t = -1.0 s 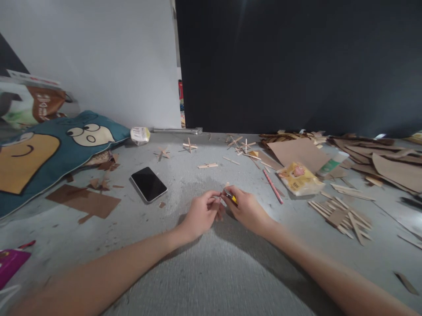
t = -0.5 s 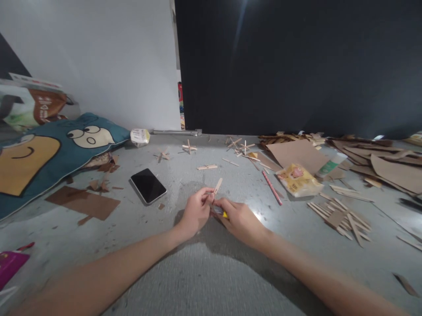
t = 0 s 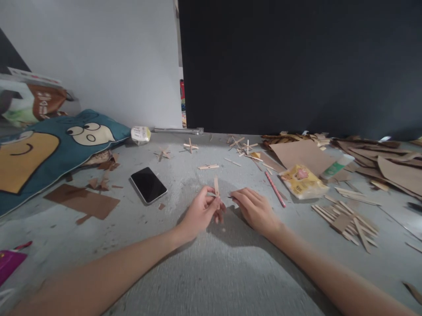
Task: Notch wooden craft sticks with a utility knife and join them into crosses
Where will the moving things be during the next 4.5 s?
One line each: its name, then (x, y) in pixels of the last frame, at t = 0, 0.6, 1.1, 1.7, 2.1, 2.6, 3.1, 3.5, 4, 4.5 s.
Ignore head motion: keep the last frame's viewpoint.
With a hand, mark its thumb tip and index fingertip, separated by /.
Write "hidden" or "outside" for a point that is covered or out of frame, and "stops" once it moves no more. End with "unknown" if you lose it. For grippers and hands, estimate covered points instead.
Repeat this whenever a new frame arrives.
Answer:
yellow and black utility knife: (231, 198) (229, 197) (228, 197) (227, 199) (229, 199) (230, 200) (228, 203) (227, 208) stops
wooden craft stick: (217, 189) (221, 190) (221, 189) (219, 192) (216, 195) (222, 204) (223, 204) (218, 203) stops
left hand: (224, 196)/(218, 197) (226, 197)/(224, 204) (225, 196)/(221, 204) (221, 201)/(220, 198) (215, 199)/(221, 199) (217, 200)/(220, 205) (220, 209)/(230, 204) (224, 215)/(224, 204) stops
right hand: (235, 201)/(228, 199) (235, 201)/(224, 196) (234, 201)/(222, 196) (235, 203)/(223, 200) (235, 201)/(225, 196) (234, 201)/(227, 198) (232, 205)/(229, 204) (233, 210)/(229, 210) stops

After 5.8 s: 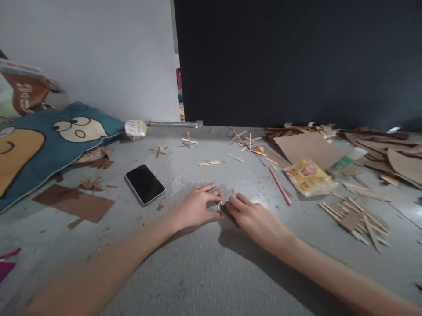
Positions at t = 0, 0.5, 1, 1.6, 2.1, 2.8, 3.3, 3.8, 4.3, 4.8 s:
left hand: (224, 219)/(228, 203) (223, 217)/(227, 202) (225, 217)/(229, 197) (227, 217)/(230, 198) (227, 218)/(230, 198) (228, 217)/(230, 198) (226, 217)/(230, 199) (227, 215)/(230, 198) (226, 216)/(226, 189) (224, 219)/(226, 193)
right hand: (233, 214)/(230, 213) (233, 216)/(230, 217) (240, 215)/(235, 217) (239, 209)/(235, 212) (238, 210)/(233, 210) (238, 210)/(233, 212) (239, 211)/(234, 216) (234, 205)/(232, 211) (231, 202)/(231, 207) (229, 204)/(228, 206)

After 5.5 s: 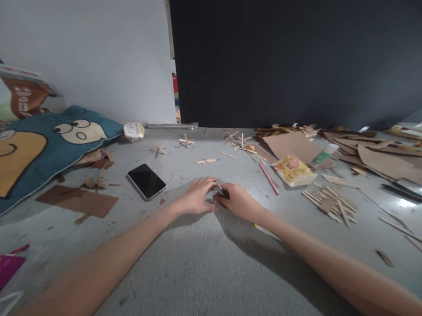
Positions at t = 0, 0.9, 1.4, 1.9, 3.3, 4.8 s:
yellow and black utility knife: (224, 194) (221, 196) (223, 186) (221, 184) (233, 192) (220, 190)
wooden craft stick: (216, 192) (212, 192) (217, 186) (214, 178) (210, 176) (212, 189)
left hand: (217, 208)/(223, 188) (216, 207)/(223, 189) (216, 193)/(219, 196) (216, 190)/(218, 189) (217, 183)/(212, 180) (212, 193)/(215, 184)
right hand: (218, 197)/(216, 198) (220, 198)/(217, 202) (220, 187)/(220, 186) (218, 184)/(216, 182) (225, 175)/(221, 180) (223, 190)/(221, 190)

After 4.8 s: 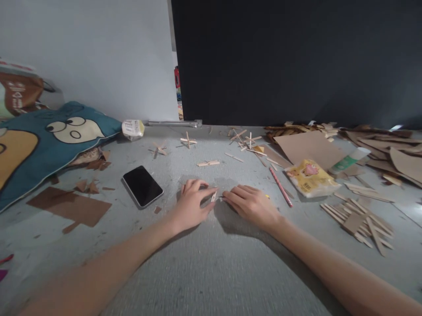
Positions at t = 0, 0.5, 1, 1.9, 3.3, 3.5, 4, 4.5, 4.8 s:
left hand: (214, 201)/(218, 190) (218, 207)/(217, 198) (217, 208)/(217, 199) (217, 208)/(217, 199) (218, 209)/(217, 198) (218, 209)/(218, 198) (216, 207)/(218, 197) (217, 207)/(219, 188) (216, 210)/(219, 190)
right hand: (226, 199)/(224, 198) (225, 199)/(222, 201) (224, 200)/(223, 202) (224, 201)/(222, 203) (228, 202)/(224, 203) (228, 203)/(222, 203) (228, 205)/(223, 205) (225, 199)/(224, 207) (224, 196)/(223, 198)

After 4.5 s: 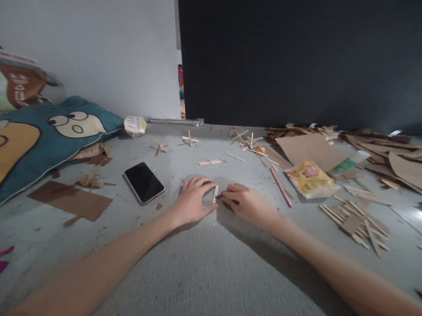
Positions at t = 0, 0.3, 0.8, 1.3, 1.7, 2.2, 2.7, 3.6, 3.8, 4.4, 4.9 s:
yellow and black utility knife: (222, 198) (224, 195) (227, 198) (227, 201) (228, 199) (228, 200) (226, 198) (225, 194) (234, 188) (231, 194) (230, 194)
wooden craft stick: (216, 194) (215, 197) (214, 198) (212, 199) (211, 198) (212, 197) (212, 200) (217, 209) (222, 209) stops
left hand: (218, 205)/(219, 187) (216, 209)/(220, 189) (212, 210)/(217, 193) (212, 210)/(213, 195) (212, 210)/(215, 191) (212, 210)/(213, 192) (215, 215)/(213, 194) (203, 191)/(210, 189) (201, 191)/(209, 190) stops
right hand: (225, 198)/(224, 205) (224, 195)/(223, 197) (222, 198)/(218, 200) (221, 201)/(218, 204) (222, 199)/(220, 202) (222, 200)/(219, 203) (215, 211)/(218, 199) (213, 220)/(221, 189) (219, 208)/(228, 191) (220, 211)/(225, 192) (220, 211)/(226, 190)

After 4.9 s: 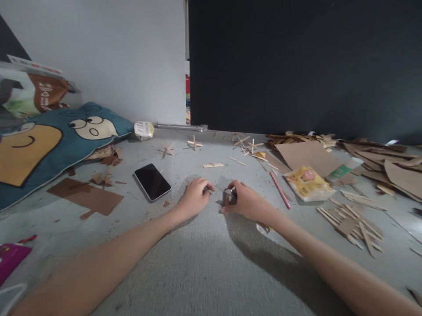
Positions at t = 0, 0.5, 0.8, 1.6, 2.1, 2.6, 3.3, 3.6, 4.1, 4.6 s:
yellow and black utility knife: (233, 195) (235, 194) (255, 217) (243, 219) (245, 227) stops
wooden craft stick: (226, 206) (230, 209) (229, 203) (215, 178) (219, 182) (220, 182) (221, 182) (222, 183) stops
left hand: (205, 192)/(213, 193) (209, 190)/(216, 190) (226, 207)/(228, 188) (218, 186)/(221, 182) (219, 191)/(223, 188) (220, 192)/(223, 189) (219, 192)/(222, 190) (221, 192)/(223, 192) (219, 187)/(218, 197) (220, 188)/(217, 198)
right hand: (223, 211)/(228, 191) (226, 212)/(225, 193) (224, 198)/(224, 189) (224, 187)/(230, 199) (221, 191)/(226, 205) (221, 191)/(225, 204) (220, 192)/(225, 205) (220, 192)/(224, 206) stops

